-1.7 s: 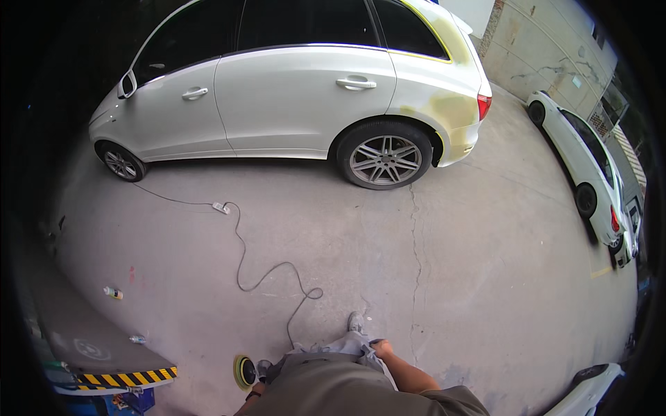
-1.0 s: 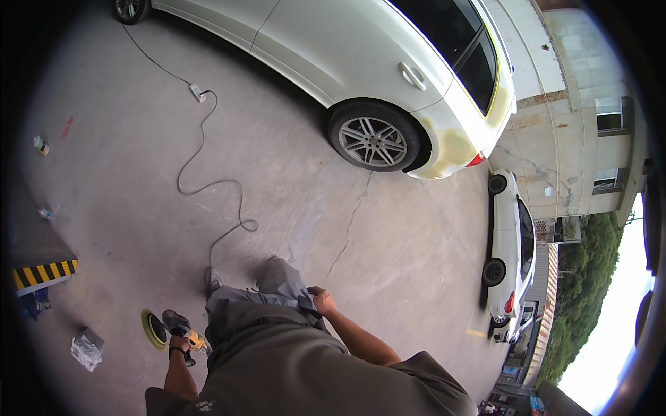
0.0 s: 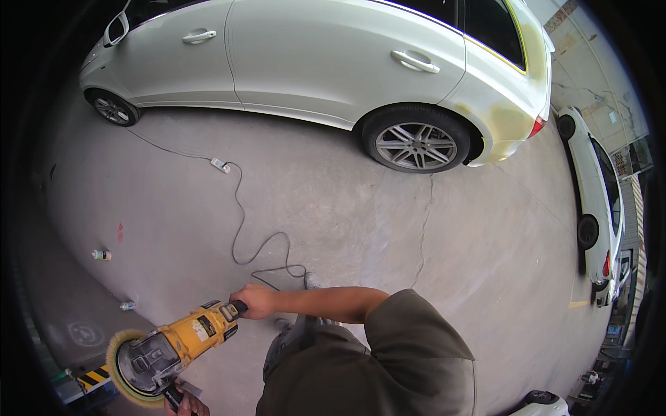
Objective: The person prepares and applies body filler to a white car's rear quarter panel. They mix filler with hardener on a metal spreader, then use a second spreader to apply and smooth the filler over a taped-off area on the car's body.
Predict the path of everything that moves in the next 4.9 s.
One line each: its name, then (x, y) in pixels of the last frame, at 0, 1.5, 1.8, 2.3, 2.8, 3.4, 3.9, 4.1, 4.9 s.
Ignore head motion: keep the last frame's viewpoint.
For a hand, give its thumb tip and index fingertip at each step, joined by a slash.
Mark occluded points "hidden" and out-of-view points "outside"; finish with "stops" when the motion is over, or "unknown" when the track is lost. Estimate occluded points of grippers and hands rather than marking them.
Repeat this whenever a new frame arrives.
yellow electric polisher with cord: (187, 338) (122, 405) (135, 392) outside outside outside outside outside (149, 361)
left hand: (182, 404)/(183, 379) (124, 389)/(103, 386) (138, 387)/(121, 396) outside outside outside outside outside (152, 354)/(137, 362)
right hand: (241, 317)/(234, 306) (222, 218)/(240, 218) (125, 329)/(131, 320) (180, 345)/(189, 337) (145, 347)/(146, 336) (220, 356)/(220, 343) (205, 351)/(203, 337) (199, 360)/(194, 349) (144, 322)/(147, 317)

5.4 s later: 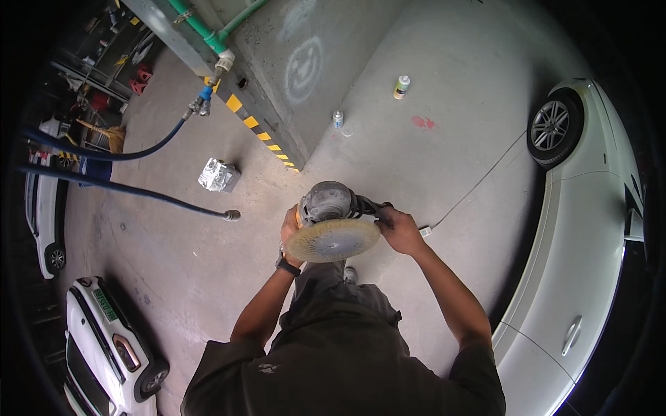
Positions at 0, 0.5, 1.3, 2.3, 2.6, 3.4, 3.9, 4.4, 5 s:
yellow electric polisher with cord: (326, 213) (311, 116) (337, 116) (476, 391) outside outside (389, 408) (409, 377) (432, 369)
left hand: (320, 226)/(303, 204) (320, 124)/(312, 114) (357, 119)/(335, 114) (481, 391)/(456, 415) outside outside outside (421, 379)/(421, 392) (440, 375)/(457, 380)
right hand: (377, 224)/(380, 219) (366, 146)/(367, 152) (412, 112)/(410, 115) (289, 326)/(271, 321) (354, 326)/(339, 324) (268, 401)/(244, 398) (245, 392)/(247, 394) (311, 393)/(313, 396) (323, 351)/(324, 345)

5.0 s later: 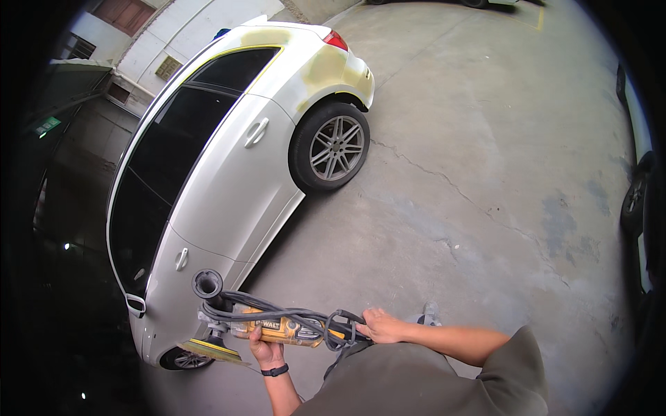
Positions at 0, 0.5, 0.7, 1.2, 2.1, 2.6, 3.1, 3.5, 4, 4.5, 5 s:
yellow electric polisher with cord: (265, 326) (269, 326) (271, 326) (275, 333) (307, 375) (392, 384) (400, 389) (385, 412) outside outside outside
left hand: (256, 329)/(253, 310) (261, 325)/(258, 305) (263, 324)/(259, 308) (267, 334)/(257, 321) (307, 377)/(300, 379) (403, 386)/(400, 397) (415, 371)/(418, 374) (405, 395)/(406, 394) outside/(394, 415) outside outside
right hand: (356, 329)/(366, 321) (362, 358)/(374, 341) (366, 357)/(376, 344) (359, 335)/(370, 329) (353, 325)/(323, 320) (348, 306)/(338, 311) (315, 346)/(313, 346) (298, 374)/(300, 373) (296, 396)/(297, 393) (302, 399)/(300, 398) (290, 404)/(290, 408)

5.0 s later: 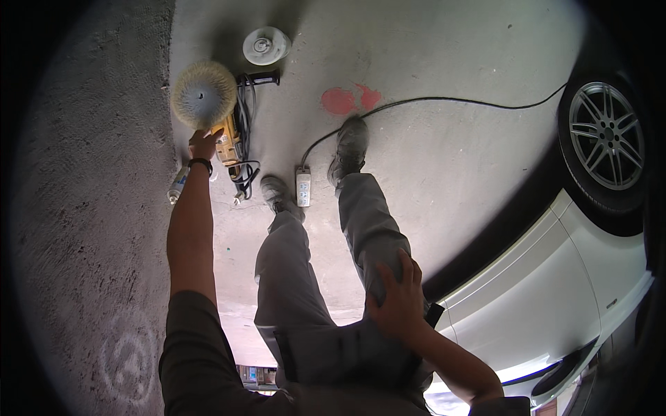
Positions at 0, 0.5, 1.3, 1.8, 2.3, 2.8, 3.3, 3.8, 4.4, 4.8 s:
yellow electric polisher with cord: (222, 127) (242, 124) stops
left hand: (224, 137)/(212, 127) (234, 259)/(233, 250) (210, 212)/(221, 198) (322, 308)/(321, 292) (368, 347)/(352, 341) (410, 387)/(415, 390) (407, 389)/(406, 392) (407, 387)/(408, 387) (402, 391)/(403, 395) (416, 387)/(417, 389)
right hand: (374, 295)/(380, 263) (341, 264)/(353, 237) (230, 321)/(230, 314) (273, 334)/(271, 328) (281, 333)/(275, 328) (339, 333)/(334, 327) (358, 349)/(358, 345) (355, 338)/(353, 335) stops

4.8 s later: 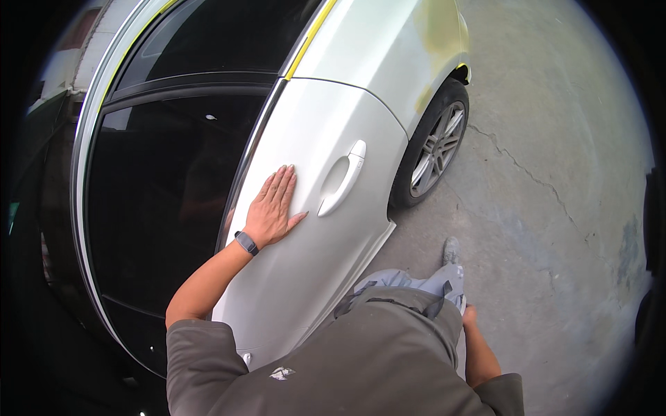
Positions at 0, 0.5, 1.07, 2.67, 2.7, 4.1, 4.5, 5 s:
left hand: (306, 206)/(295, 166) (389, 97)/(382, 59) (346, 191)/(338, 150) outside outside outside outside outside
right hand: (456, 308)/(459, 309) (452, 310)/(455, 311) (450, 306)/(454, 305) (413, 347)/(413, 341) (409, 352)/(409, 346) outside (259, 415)/(262, 415) outside

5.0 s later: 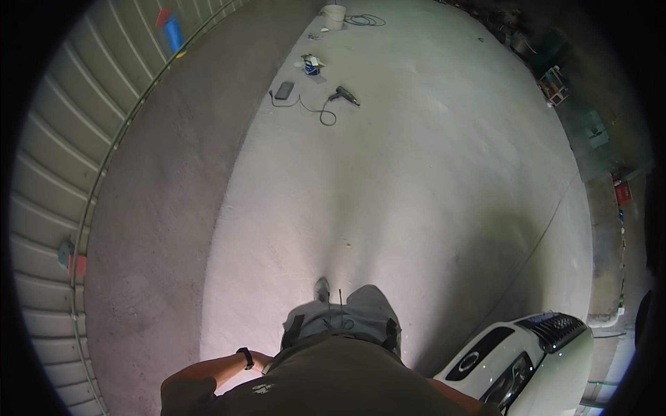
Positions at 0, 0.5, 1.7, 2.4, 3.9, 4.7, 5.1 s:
metal spreader: hidden hidden (308, 56) (305, 56) (385, 71) (290, 221) (255, 402)
metal spreader: hidden hidden hidden hidden (352, 74) (287, 204) (247, 373)
left hand: (268, 346)/(271, 349) (296, 255)/(298, 261) (310, 65)/(304, 68) (307, 62)/(304, 65) (387, 83)/(381, 88) (292, 245)/(289, 246) (265, 406)/(260, 399)
right hand: (400, 370)/(398, 370) (413, 222)/(415, 227) (341, 44)/(339, 43) (348, 41)/(345, 42) (345, 76)/(351, 77) (304, 210)/(274, 202) (255, 389)/(236, 379)

